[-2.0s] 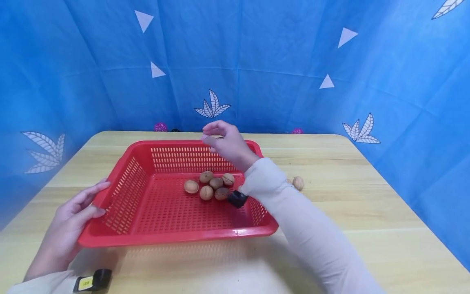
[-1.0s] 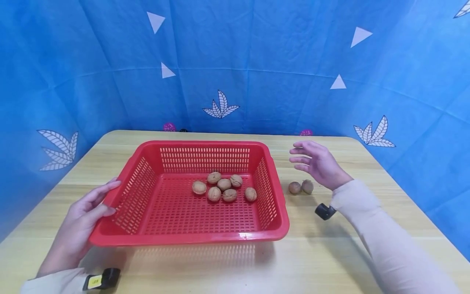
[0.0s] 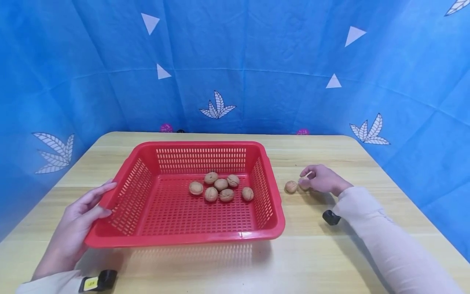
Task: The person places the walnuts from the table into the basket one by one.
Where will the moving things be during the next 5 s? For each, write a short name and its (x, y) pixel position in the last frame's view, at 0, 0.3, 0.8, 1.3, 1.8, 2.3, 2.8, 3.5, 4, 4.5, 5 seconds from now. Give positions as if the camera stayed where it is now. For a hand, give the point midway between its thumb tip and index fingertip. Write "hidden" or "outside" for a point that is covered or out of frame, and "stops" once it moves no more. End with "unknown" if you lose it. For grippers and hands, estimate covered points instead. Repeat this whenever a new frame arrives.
light brown walnut: (304, 184) (301, 177) (291, 162) (276, 149) (262, 142) (238, 146) (213, 154) (205, 187) (207, 204) (209, 208) (205, 208)
right hand: (297, 181) (294, 174) (286, 158) (272, 143) (253, 139) (227, 140) (205, 148) (194, 187) (195, 207) (198, 213) (195, 212)

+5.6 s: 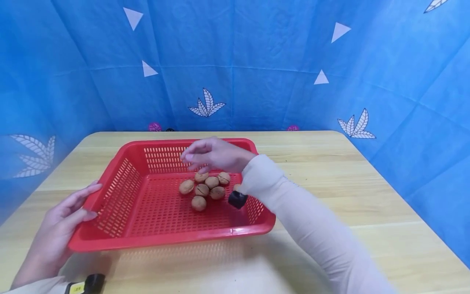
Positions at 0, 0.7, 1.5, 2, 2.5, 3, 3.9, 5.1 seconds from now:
light brown walnut: (281, 182) (281, 182) (282, 182) (280, 171) (273, 154) (263, 145) (244, 138) (201, 139)
right hand: (181, 161) (247, 135) (273, 178) (272, 167) (269, 150) (259, 139) (239, 131) (194, 133)

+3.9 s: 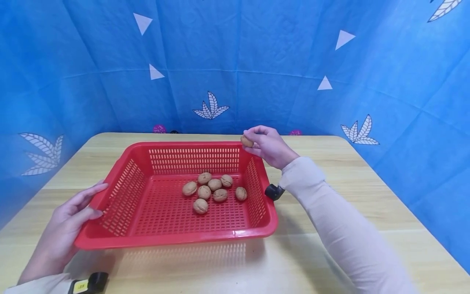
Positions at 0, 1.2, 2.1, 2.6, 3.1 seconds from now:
light brown walnut: (248, 141) (206, 141) (180, 190) (180, 201) (181, 206)
right hand: (242, 134) (199, 135) (171, 191) (171, 203) (172, 207)

